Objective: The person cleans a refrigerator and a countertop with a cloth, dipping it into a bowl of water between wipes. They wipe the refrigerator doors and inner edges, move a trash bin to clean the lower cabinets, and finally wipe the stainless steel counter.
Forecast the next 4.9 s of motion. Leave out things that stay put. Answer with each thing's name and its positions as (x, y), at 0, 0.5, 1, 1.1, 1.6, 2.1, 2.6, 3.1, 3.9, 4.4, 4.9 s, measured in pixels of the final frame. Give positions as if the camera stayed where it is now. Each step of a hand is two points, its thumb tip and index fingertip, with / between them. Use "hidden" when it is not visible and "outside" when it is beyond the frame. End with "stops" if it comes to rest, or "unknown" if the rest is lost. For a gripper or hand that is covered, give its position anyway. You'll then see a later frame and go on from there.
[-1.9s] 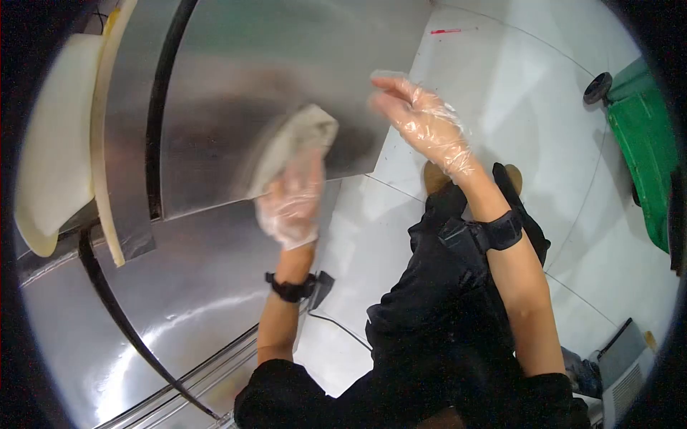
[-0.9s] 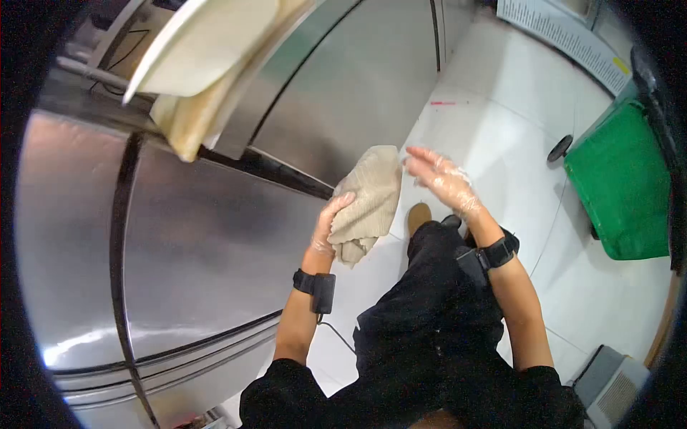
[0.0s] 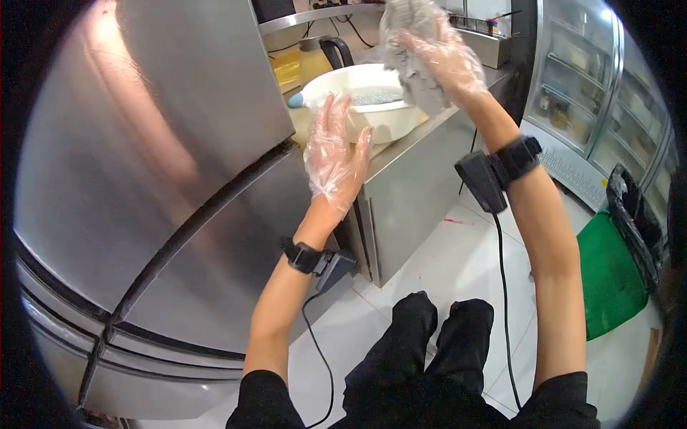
beige cleaning cloth: (413, 54) (381, 93) (374, 86) (372, 89) (392, 66) (377, 69) (368, 66) (373, 75) (373, 84) (378, 63) (505, 100)
left hand: (365, 132)/(350, 100) (351, 126)/(343, 100) (371, 102)/(366, 111) (370, 102)/(366, 111) (386, 51)/(358, 50) (363, 35)/(371, 44) (375, 34)/(366, 43) (370, 48)/(368, 56) (361, 55)/(367, 63) (378, 57)/(371, 59) (506, 106)/(493, 96)
right hand: (410, 30)/(437, 13) (372, 68)/(391, 69) (380, 119)/(385, 107) (382, 117)/(387, 102) (403, 73)/(385, 57) (375, 40)/(363, 54) (365, 27)/(354, 49) (363, 50)/(359, 57) (368, 55)/(367, 64) (371, 64)/(377, 44) (516, 104)/(516, 93)

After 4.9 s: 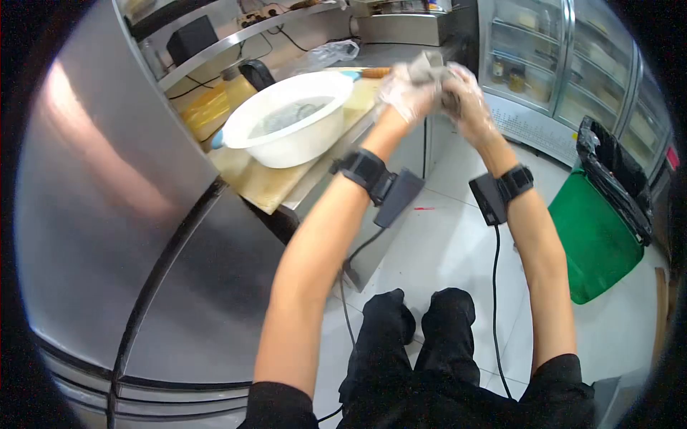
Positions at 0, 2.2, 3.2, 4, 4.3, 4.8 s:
beige cleaning cloth: (435, 80) (407, 140) (409, 186) (407, 228) (412, 211) (431, 203)
left hand: (436, 87)/(420, 80) (394, 228)/(395, 228) (393, 211)/(397, 219) (394, 214)/(400, 221) (416, 218)/(400, 208) (437, 207)/(426, 196)
right hand: (446, 82)/(447, 69) (404, 155)/(401, 141) (395, 198)/(397, 196) (400, 227)/(405, 229) (416, 209)/(409, 213) (452, 207)/(441, 207)

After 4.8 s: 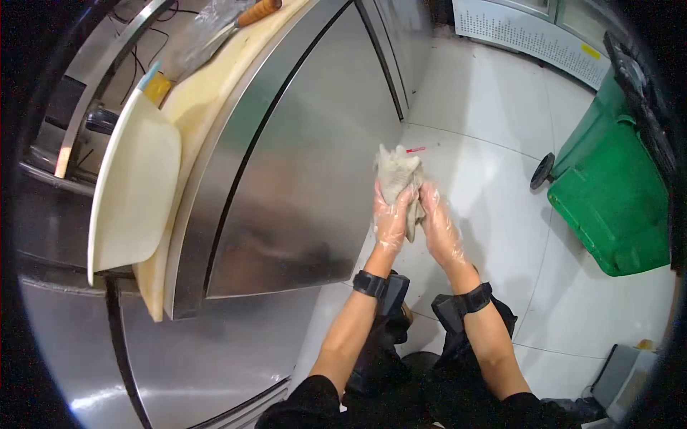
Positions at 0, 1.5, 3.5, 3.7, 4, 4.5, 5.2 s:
beige cleaning cloth: (398, 180) (388, 96) (367, 240) (359, 262) (365, 246) (370, 187) (320, 267)
left hand: (409, 188)/(389, 167) (382, 100)/(390, 86) (380, 237)/(385, 228) (378, 268)/(378, 257) (377, 258)/(377, 246) (390, 213)/(391, 194) (343, 279)/(342, 251)

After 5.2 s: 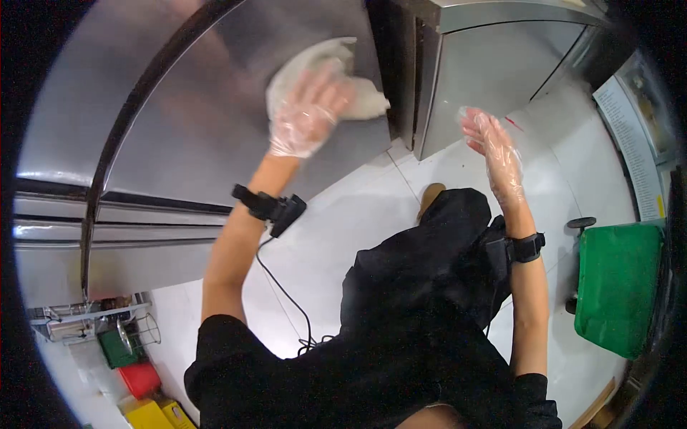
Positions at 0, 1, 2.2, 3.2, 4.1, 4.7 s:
beige cleaning cloth: (322, 84) (172, 135) (471, 21) (601, 132) hidden hidden
left hand: (333, 112)/(350, 83) (178, 172)/(164, 140) (497, 44)/(517, 33) (593, 131)/(594, 112) unknown
right hand: (484, 115)/(469, 113) (361, 93)/(353, 91) (539, 139)/(529, 132) (599, 145)/(601, 149) unknown

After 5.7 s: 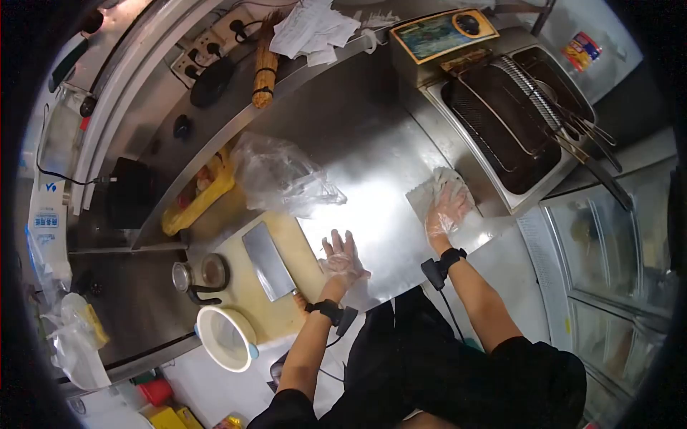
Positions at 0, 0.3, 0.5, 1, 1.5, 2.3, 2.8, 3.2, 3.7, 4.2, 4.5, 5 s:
beige cleaning cloth: (438, 196) (423, 176) (408, 159) (407, 227) (401, 251) (480, 205) (437, 151) (421, 125) (480, 251) (549, 212) (511, 213) (457, 244)
left hand: (368, 274)/(345, 234) (368, 275)/(346, 234) (368, 276)/(346, 233) (367, 277)/(346, 234) (409, 259)/(396, 239) (491, 205)/(464, 194) (438, 143)/(417, 135) (432, 122)/(403, 115) (488, 247)/(477, 240) (513, 248)/(504, 240) (433, 262)/(427, 254) (384, 266)/(371, 245)
right hand: (435, 200)/(450, 180) (420, 176)/(431, 155) (406, 167)/(411, 142) (413, 246)/(408, 225) (421, 249)/(407, 241) (534, 217)/(523, 215) (530, 206)/(521, 204) (536, 214)/(528, 210) (506, 248)/(502, 236) (543, 220)/(552, 203) (507, 233)/(511, 208) (455, 270)/(460, 234)

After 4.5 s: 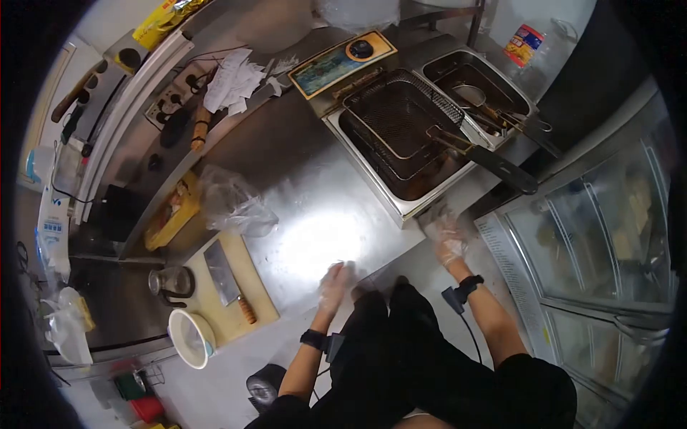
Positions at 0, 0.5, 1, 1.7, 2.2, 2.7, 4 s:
beige cleaning cloth: (438, 222) (355, 252) (346, 219) (293, 146) (277, 201) (278, 245) (277, 256)
clear plastic bag: (236, 204) (236, 204) (236, 204) (236, 204) (236, 204) (236, 204) (269, 255)
left hand: (344, 270)/(342, 264) (308, 276)/(296, 257) (298, 297)/(276, 265) (295, 296)/(276, 263) (296, 297)/(276, 264) (271, 303)/(259, 287) (235, 314)/(236, 306)
right hand: (435, 242)/(435, 217) (354, 276)/(358, 242) (341, 244)/(346, 218) (296, 162)/(290, 143) (281, 214)/(275, 206) (263, 249)/(262, 236) (248, 257)/(256, 238)

